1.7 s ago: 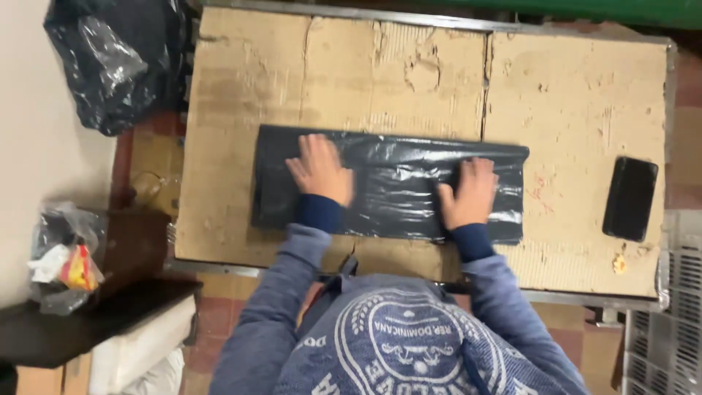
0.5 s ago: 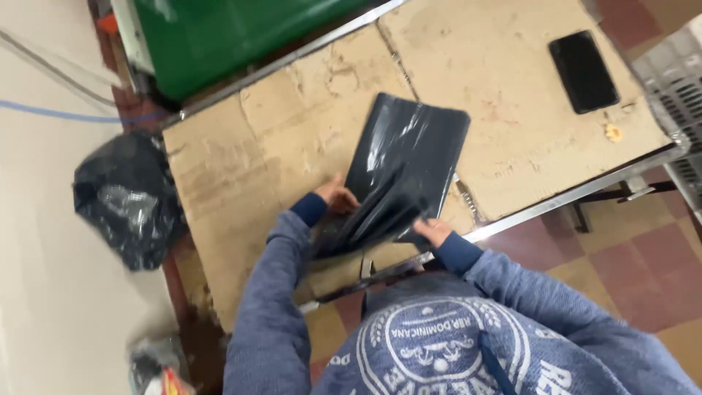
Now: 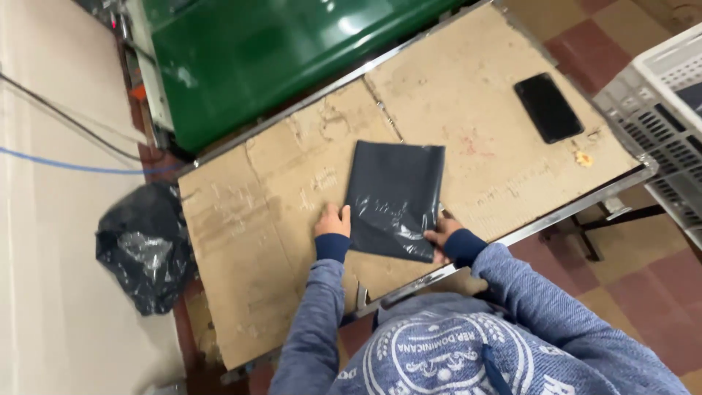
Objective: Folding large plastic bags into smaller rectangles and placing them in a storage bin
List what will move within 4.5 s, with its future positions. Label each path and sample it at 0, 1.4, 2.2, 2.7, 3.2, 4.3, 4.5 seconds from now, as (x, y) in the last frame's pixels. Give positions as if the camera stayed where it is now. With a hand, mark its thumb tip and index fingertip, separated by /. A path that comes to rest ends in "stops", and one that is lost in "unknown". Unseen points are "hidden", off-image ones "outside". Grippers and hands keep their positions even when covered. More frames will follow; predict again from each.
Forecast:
black plastic bag: (395, 200) outside outside hidden hidden hidden hidden
left hand: (346, 206)/(338, 214) (615, 197)/(616, 189) (544, 214)/(551, 211) (428, 232)/(469, 224) (422, 253)/(414, 227) (328, 138)/(316, 138) (311, 127)/(305, 129)
right hand: (422, 243)/(429, 244) outside outside (452, 270)/(447, 264) (399, 219)/(385, 230) (437, 132)/(420, 133) (444, 130)/(423, 133)

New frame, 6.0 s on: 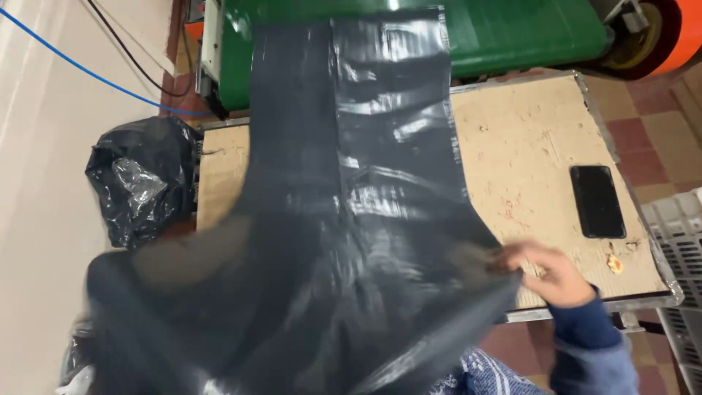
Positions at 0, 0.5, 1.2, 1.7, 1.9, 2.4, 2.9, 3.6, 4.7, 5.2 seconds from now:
black plastic bag: (340, 219) (358, 198) (335, 198) (327, 206) (326, 224) (325, 247) (338, 252) (337, 228) (368, 248) (383, 274)
left hand: (263, 339)/(263, 333) (260, 161)/(236, 134) (289, 243)/(272, 234) (339, 187)/(331, 170) (261, 182)/(276, 175) (205, 208)/(196, 207) (243, 212)/(233, 195) (249, 311)/(247, 296) (311, 287)/(291, 252) (368, 296)/(362, 294)
right hand: (513, 277)/(509, 267) (469, 170)/(471, 178) (439, 201)/(454, 197) (383, 111)/(395, 111) (381, 122)/(388, 115) (408, 165)/(390, 162) (386, 177)/(383, 154) (431, 246)/(437, 240) (393, 242)/(408, 209) (367, 331)/(365, 322)

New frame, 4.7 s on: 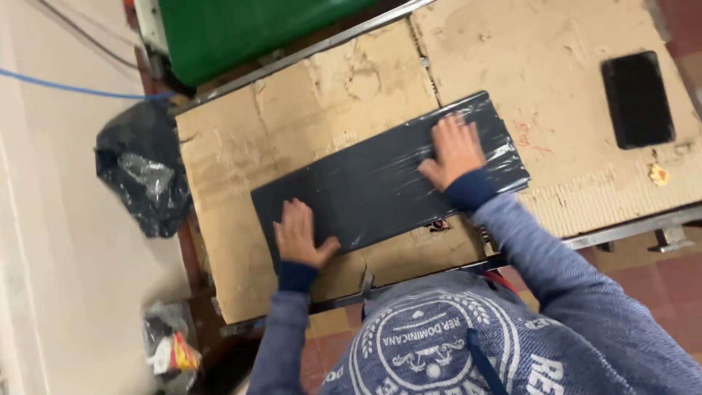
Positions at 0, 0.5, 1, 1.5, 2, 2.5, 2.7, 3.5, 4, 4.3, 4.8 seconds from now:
black plastic bag: (389, 181) (410, 203) (430, 169) (515, 188) outside outside outside hidden hidden hidden hidden
small yellow snack piece: (658, 174) (658, 174) (658, 174) (658, 174) (658, 174) (658, 174) (643, 182) hidden hidden hidden hidden
left hand: (336, 233)/(306, 203) (398, 231)/(392, 229) (380, 182)/(369, 188) (533, 227)/(535, 214) outside outside (694, 192)/outside outside (388, 239)/(367, 219) (381, 199)/(334, 178) (414, 199)/(359, 174)
right hand: (417, 168)/(430, 126) (402, 265)/(399, 255) (460, 213)/(455, 216) (548, 224)/(554, 196) outside outside outside (652, 216)/(656, 197) (516, 171)/(531, 147) (483, 187)/(507, 143) (436, 184)/(451, 141)

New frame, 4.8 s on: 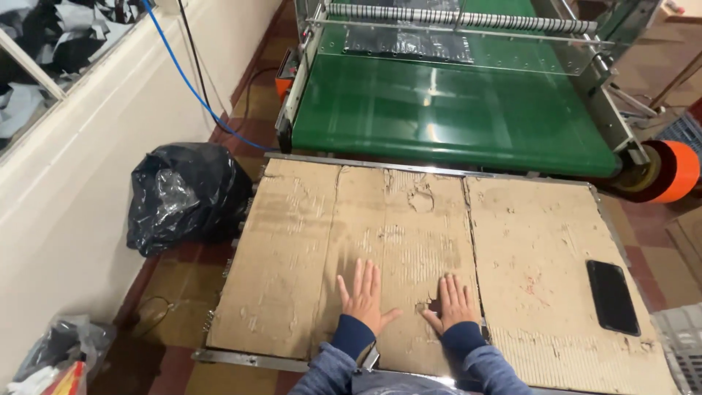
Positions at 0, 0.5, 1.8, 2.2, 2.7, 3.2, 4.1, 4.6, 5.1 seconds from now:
black plastic bag: (406, 35) (406, 35) (406, 35) (406, 35) (437, 117) (433, 276) (412, 242) (392, 238) (382, 232)
left hand: (404, 310)/(375, 265) (401, 319)/(381, 278) (394, 171)/(398, 180) (381, 162)/(382, 165) (391, 204)/(387, 199) unknown
right hand: (420, 311)/(442, 276) (458, 287)/(484, 263) (481, 284)/(489, 271) (479, 284)/(490, 270) (486, 262)/(513, 240) outside (516, 344)/(520, 346) (484, 265)/(496, 261) (444, 188)/(452, 188)

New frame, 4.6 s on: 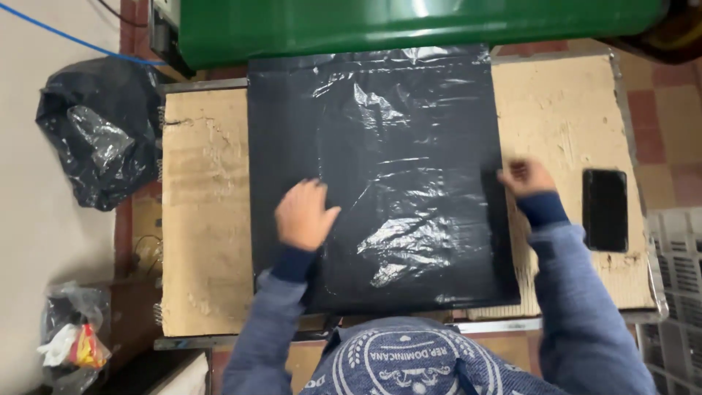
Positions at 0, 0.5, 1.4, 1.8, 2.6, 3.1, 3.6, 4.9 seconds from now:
black plastic bag: (378, 181) (370, 150) (356, 173) (369, 185) (385, 201) (429, 232) (428, 224) (504, 277)
left hand: (332, 211)/(320, 191) (360, 138)/(357, 123) (345, 146)/(332, 116) (253, 134)/(250, 123) (360, 249)/(351, 231) (388, 221)/(386, 194) (341, 279)/(343, 253) (455, 222)/(449, 210)
right hand: (499, 176)/(514, 169) (458, 74)/(469, 72) (357, 149)/(363, 114) (452, 117)/(453, 108) (403, 251)/(408, 220) (404, 223)/(425, 189) (394, 262)/(404, 219) (469, 302)/(470, 290)

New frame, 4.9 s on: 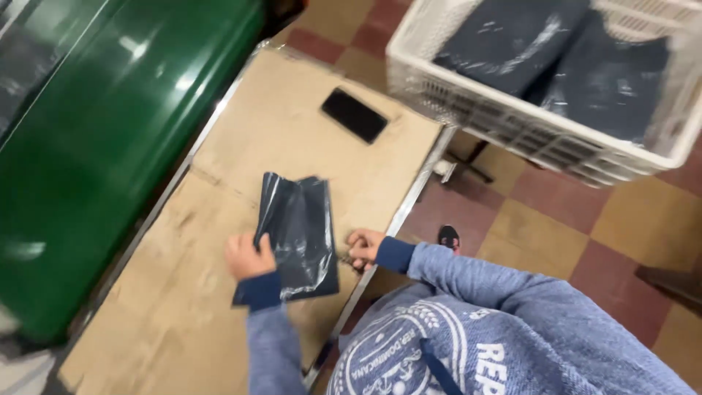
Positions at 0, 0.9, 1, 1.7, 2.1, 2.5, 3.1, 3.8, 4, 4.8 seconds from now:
black plastic bag: (294, 239) (693, 63) (678, 75) (653, 77) (632, 115) hidden hidden hidden hidden hidden
left hand: (267, 235)/(256, 235) (588, 98)/(577, 92) (585, 102)/(580, 95) (619, 153)/(605, 143) (427, 186)/(441, 183) (305, 324)/(300, 324) (250, 371)/(253, 340) (247, 316)/(228, 308) (227, 305)/(227, 299) (165, 242)/(169, 239)
right hand: (349, 253)/(349, 243) outside outside (588, 105)/(594, 72) (427, 182)/(416, 177) (292, 273)/(279, 279) (259, 327)/(244, 313) (264, 258)/(262, 259) (297, 212)/(306, 213) (302, 224)/(315, 227)

